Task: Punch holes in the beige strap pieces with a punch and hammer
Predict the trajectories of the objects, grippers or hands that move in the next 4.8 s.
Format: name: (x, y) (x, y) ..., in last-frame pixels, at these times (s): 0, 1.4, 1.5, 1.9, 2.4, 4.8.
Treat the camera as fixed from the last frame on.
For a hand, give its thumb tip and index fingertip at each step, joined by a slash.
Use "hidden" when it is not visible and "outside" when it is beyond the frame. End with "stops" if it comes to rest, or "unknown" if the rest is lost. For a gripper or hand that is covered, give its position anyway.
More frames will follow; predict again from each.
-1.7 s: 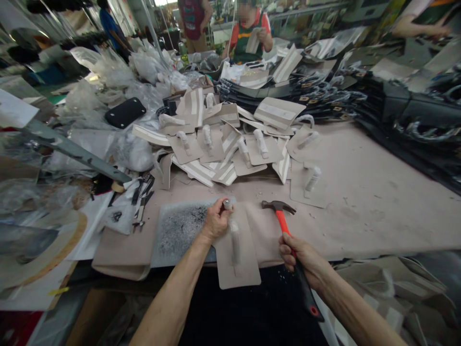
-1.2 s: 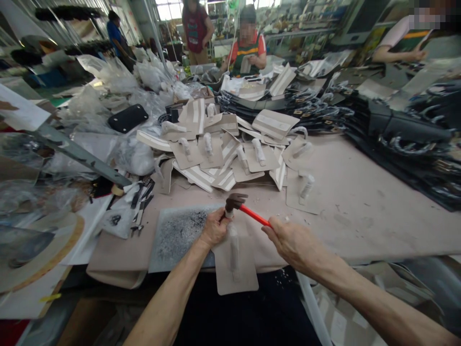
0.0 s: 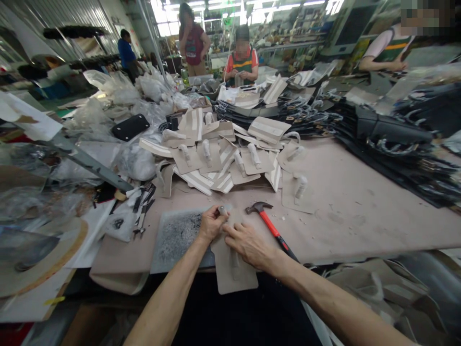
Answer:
red and black claw hammer: (277, 235) (279, 239) (278, 240) (277, 238) (293, 189) (275, 237)
metal hole punch: (220, 211) (223, 208) (224, 209) (229, 212) (228, 210) (261, 247)
left hand: (228, 214)/(226, 211) (229, 210)/(226, 205) (229, 211)/(227, 205) (231, 214)/(234, 209) (230, 214)/(233, 213) (263, 255)/(264, 238)
right hand: (236, 245)/(229, 246) (277, 238)/(280, 236) (276, 240)/(278, 238) (270, 226)/(271, 236) (276, 204)/(279, 212) unknown

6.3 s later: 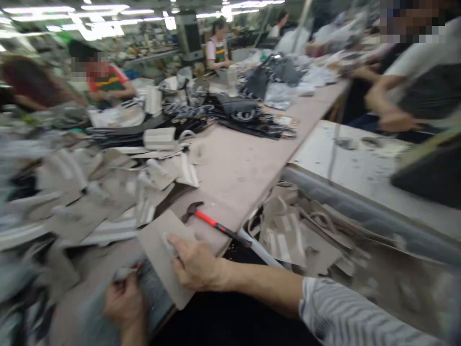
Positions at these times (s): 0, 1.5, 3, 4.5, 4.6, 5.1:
red and black claw hammer: (218, 227) (218, 227) (186, 193) (215, 227) stops
metal hole punch: (124, 275) (155, 243) (160, 245) (118, 260) (135, 255) (152, 247)
beige panel with wrapped handle: (169, 256) (180, 272) (183, 274) (185, 270) (185, 270) (189, 271)
left hand: (136, 269)/(133, 268) (161, 242)/(157, 239) (165, 248)/(166, 242) (129, 255)/(124, 255) (144, 250)/(138, 249) (157, 244)/(153, 242)
right hand: (174, 265)/(168, 237) (180, 283)/(171, 266) (170, 223)/(180, 224) (166, 266)/(165, 256) (166, 270)/(166, 260) (193, 235)/(193, 224)

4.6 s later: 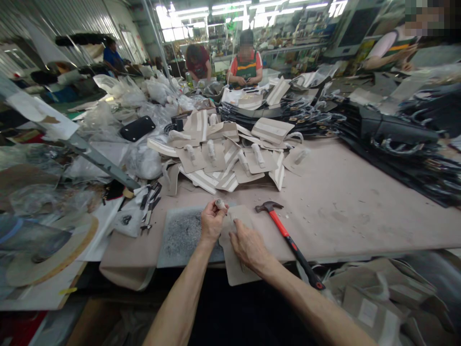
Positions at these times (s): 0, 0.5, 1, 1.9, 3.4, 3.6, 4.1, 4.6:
red and black claw hammer: (287, 237) (287, 237) (286, 245) (273, 231) (279, 235) stops
metal hole punch: (220, 206) (228, 208) (230, 212) (233, 215) (218, 206) (218, 205) (218, 205) (208, 207)
beige panel with wrapped handle: (259, 159) (259, 159) (259, 159) (259, 159) (259, 159) (259, 159) (257, 158) (243, 225)
left hand: (229, 207)/(222, 203) (233, 210)/(229, 205) (234, 215)/(235, 210) (234, 216)/(238, 213) (221, 207)/(219, 205) (223, 206)/(219, 204) (224, 206)/(220, 203) (214, 205)/(208, 203)
right hand: (233, 234)/(233, 226) (264, 226)/(267, 217) (275, 234)/(277, 237) (264, 228)/(268, 235) (224, 215)/(223, 210) (266, 191)/(270, 186) (251, 154)/(257, 146) (244, 212)/(245, 197)

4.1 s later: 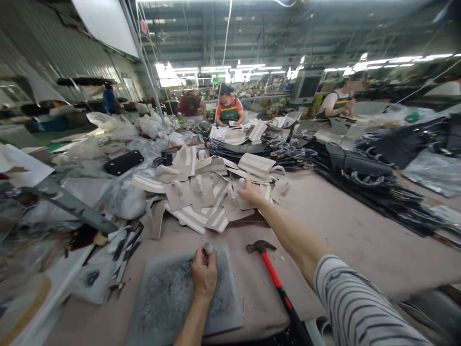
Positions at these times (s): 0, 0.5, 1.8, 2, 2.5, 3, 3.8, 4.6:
red and black claw hammer: (278, 284) (278, 284) (282, 297) (279, 286) (272, 244) (280, 282) (285, 286) (285, 286)
metal hole punch: (208, 250) (196, 254) (218, 254) (218, 256) (220, 259) (221, 262) (190, 233) (214, 252)
beige panel with wrapped handle: (246, 193) (237, 280) (232, 310) (232, 310) (232, 310) (232, 310) (237, 300) (230, 305)
left hand: (214, 251)/(210, 247) (203, 252)/(197, 248) (222, 261)/(222, 252) (223, 261)/(223, 255) (223, 264)/(226, 261) (223, 265)/(226, 261) (203, 239)/(197, 232) (219, 255)/(216, 250)
right hand: (240, 190)/(246, 181) (237, 263)/(237, 243) (271, 291)/(272, 290) (268, 269)/(271, 279) (267, 265)/(270, 270) (268, 276)/(273, 289) (229, 291)/(232, 285) (254, 273)/(260, 265)

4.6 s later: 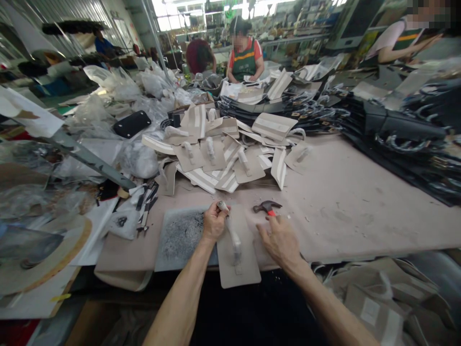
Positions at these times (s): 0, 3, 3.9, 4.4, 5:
metal hole punch: (223, 208) (212, 211) (211, 208) (205, 205) (224, 207)
beige panel with wrapped handle: (278, 168) hidden (290, 165) (243, 242) (237, 246)
left hand: (228, 210)/(226, 206) (213, 222)/(214, 217) (217, 210)/(213, 207) (213, 206)/(208, 201) (230, 208)/(226, 204)
right hand: (260, 225)/(266, 220) (181, 259)/(184, 242) (295, 168)/(290, 172) (254, 255)/(252, 250) (247, 271)/(242, 278)

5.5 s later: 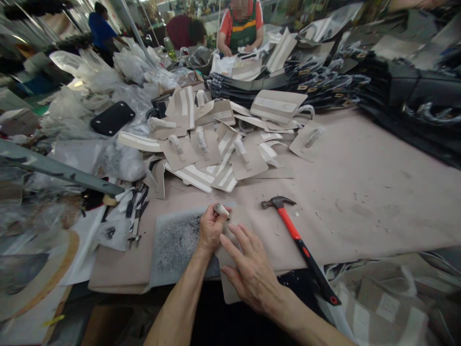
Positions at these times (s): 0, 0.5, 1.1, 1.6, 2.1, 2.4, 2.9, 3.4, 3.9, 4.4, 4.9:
red and black claw hammer: (298, 241) (298, 241) (298, 241) (298, 252) (335, 190) (288, 232) (302, 247) (302, 247) (302, 247) (302, 242) (297, 254)
metal hole punch: (221, 210) (224, 211) (225, 213) (228, 217) (229, 215) (229, 216) (225, 216) (200, 202) (225, 210) (228, 210) (230, 214)
beige panel with wrapped handle: (236, 256) (237, 251) (240, 256) (240, 256) (240, 256) (240, 256) (240, 259) (253, 252) (243, 256) stops
left hand: (226, 213)/(224, 208) (228, 214)/(228, 210) (229, 218)/(230, 212) (230, 221)/(234, 218) (231, 221)/(235, 218) (230, 221)/(235, 218) (234, 220)/(232, 215) (211, 206)/(207, 199) (232, 213)/(229, 207) (234, 214)/(231, 209) (235, 218)/(236, 214)
right hand: (232, 264)/(222, 238) (235, 268)/(227, 247) (273, 245)/(274, 227) (284, 233)/(284, 242) (300, 221)/(292, 222) (279, 234)/(286, 240) (247, 264)/(233, 261) (240, 238)/(248, 235) (236, 245)/(236, 240) (290, 237)/(297, 233) (281, 235)/(284, 239)

